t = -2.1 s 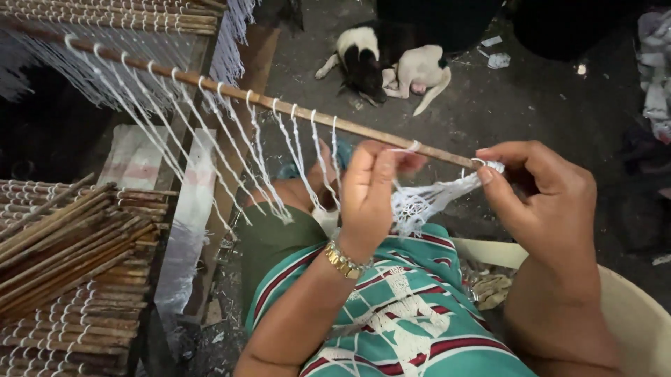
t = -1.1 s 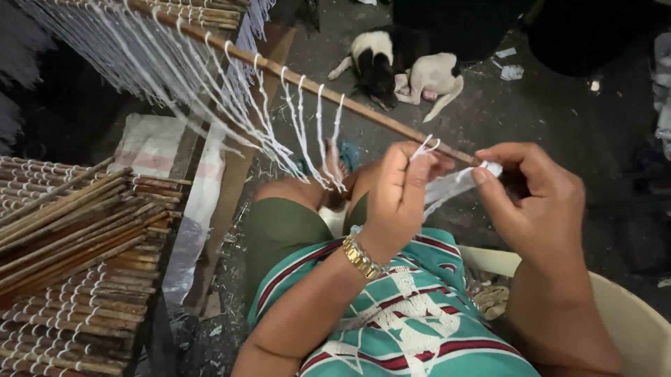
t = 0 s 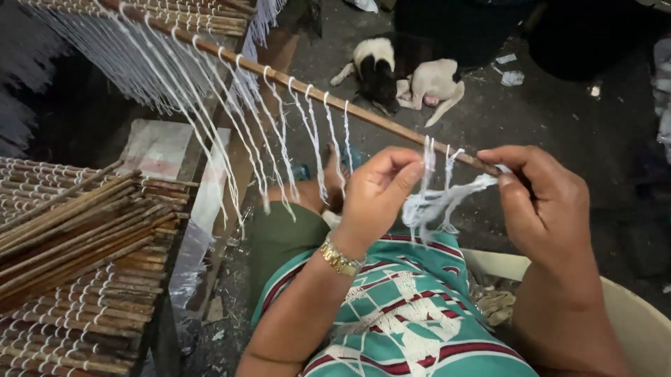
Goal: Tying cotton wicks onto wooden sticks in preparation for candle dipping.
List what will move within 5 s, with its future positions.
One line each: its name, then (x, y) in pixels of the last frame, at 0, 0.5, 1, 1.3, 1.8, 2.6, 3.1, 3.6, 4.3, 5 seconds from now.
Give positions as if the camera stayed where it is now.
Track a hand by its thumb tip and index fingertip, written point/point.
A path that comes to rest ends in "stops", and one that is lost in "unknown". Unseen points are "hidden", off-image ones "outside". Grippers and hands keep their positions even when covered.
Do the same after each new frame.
wooden stick with spaced hanging wicks: (294, 84) (264, 90) (278, 89) (341, 57) (321, 65) (280, 82) (251, 99) (255, 94) (268, 123) (238, 160)
left hand: (418, 167)/(424, 162) (407, 159)/(418, 165) (341, 134)/(346, 140) (349, 161)/(361, 182) (453, 212)/(459, 182) (464, 181)/(462, 170) (430, 174)/(438, 174) (419, 167)/(432, 169) (405, 176)/(421, 179) (191, 149)/(201, 150)
right hand: (509, 176)/(487, 158) (486, 174)/(481, 165) (473, 165)/(472, 156) (533, 127)/(528, 119) unknown

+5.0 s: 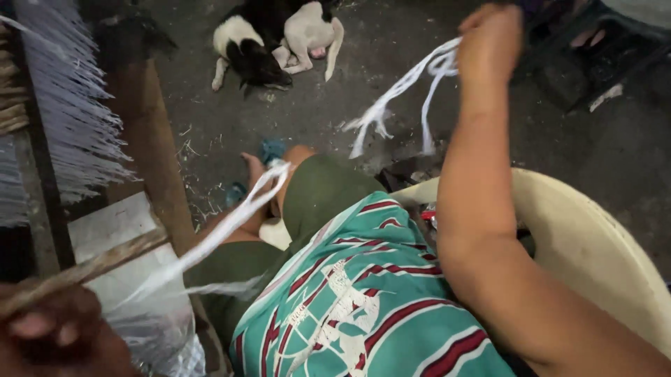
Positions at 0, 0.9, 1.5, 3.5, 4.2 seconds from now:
wooden stick with spaced hanging wicks: (63, 281) outside outside outside outside
small tuft of spare white wicks: (409, 84) (321, 197) stops
left hand: outside (172, 214)/(193, 192) (160, 199)/(175, 180) (272, 192)/(280, 198) (274, 196)/(282, 202)
right hand: (478, 36)/(464, 25) (235, 183)/(211, 175) (209, 156)/(224, 144) outside (24, 123)/(13, 133)

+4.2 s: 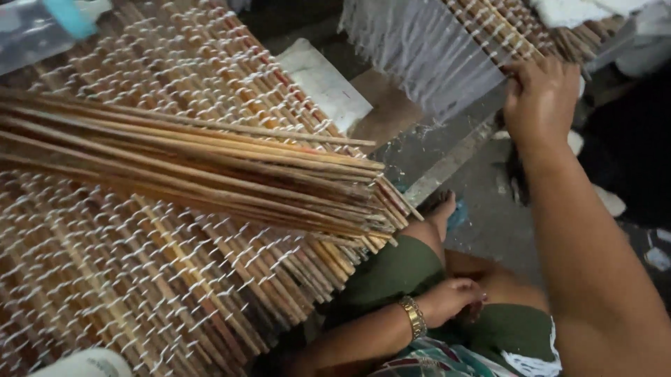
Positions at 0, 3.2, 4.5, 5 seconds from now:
wooden stick with thick bunch of wicks: (582, 8) outside hidden hidden
bundle of white cotton wicks: hidden (604, 332) (498, 244) (444, 289)
left hand: (488, 291)/(485, 302) (619, 325)/(629, 325) (472, 196)/(455, 186) (499, 328)/(500, 315)
right hand: (521, 75)/(505, 68) outside unknown

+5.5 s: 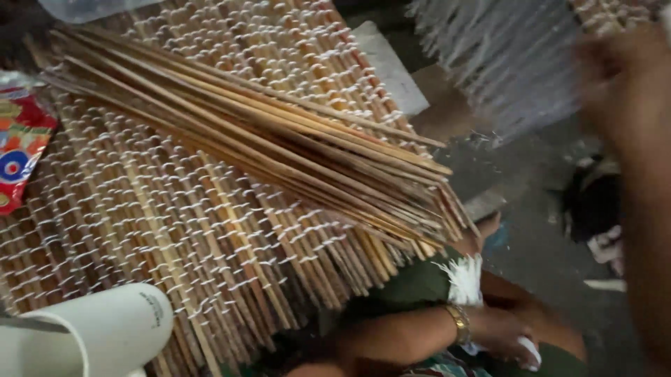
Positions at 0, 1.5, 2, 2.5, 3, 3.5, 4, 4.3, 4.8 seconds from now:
bundle of white cotton wicks: (469, 298) (502, 273) (506, 270) (575, 302) outside outside outside outside outside
thin reddish wooden stick: hidden hidden hidden (577, 276) outside outside outside outside outside
left hand: (538, 364)/(531, 367) (486, 219)/(493, 207) (492, 245)/(502, 228) (594, 291)/(580, 231) outside outside outside outside outside

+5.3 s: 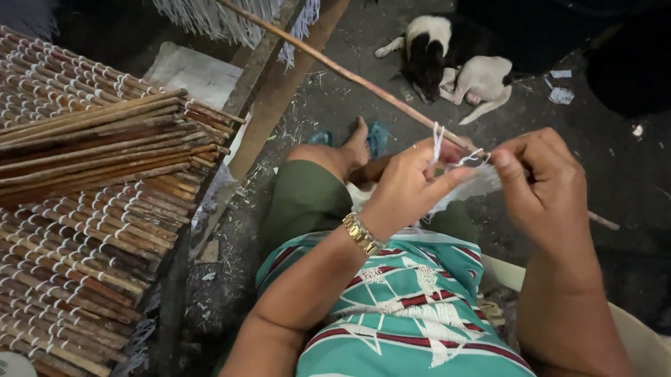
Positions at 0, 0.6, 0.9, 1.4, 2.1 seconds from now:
thin reddish wooden stick: (417, 116) (427, 124) (426, 126) (432, 118) (441, 124)
left hand: (466, 170)/(460, 158) (443, 153)/(455, 162) (465, 173)/(467, 164) (439, 154)/(446, 142) (422, 135)/(416, 127)
right hand: (498, 153)/(497, 163) (506, 163)/(499, 152) (493, 159)/(495, 160) (512, 162)/(500, 150) (502, 156)/(504, 148)

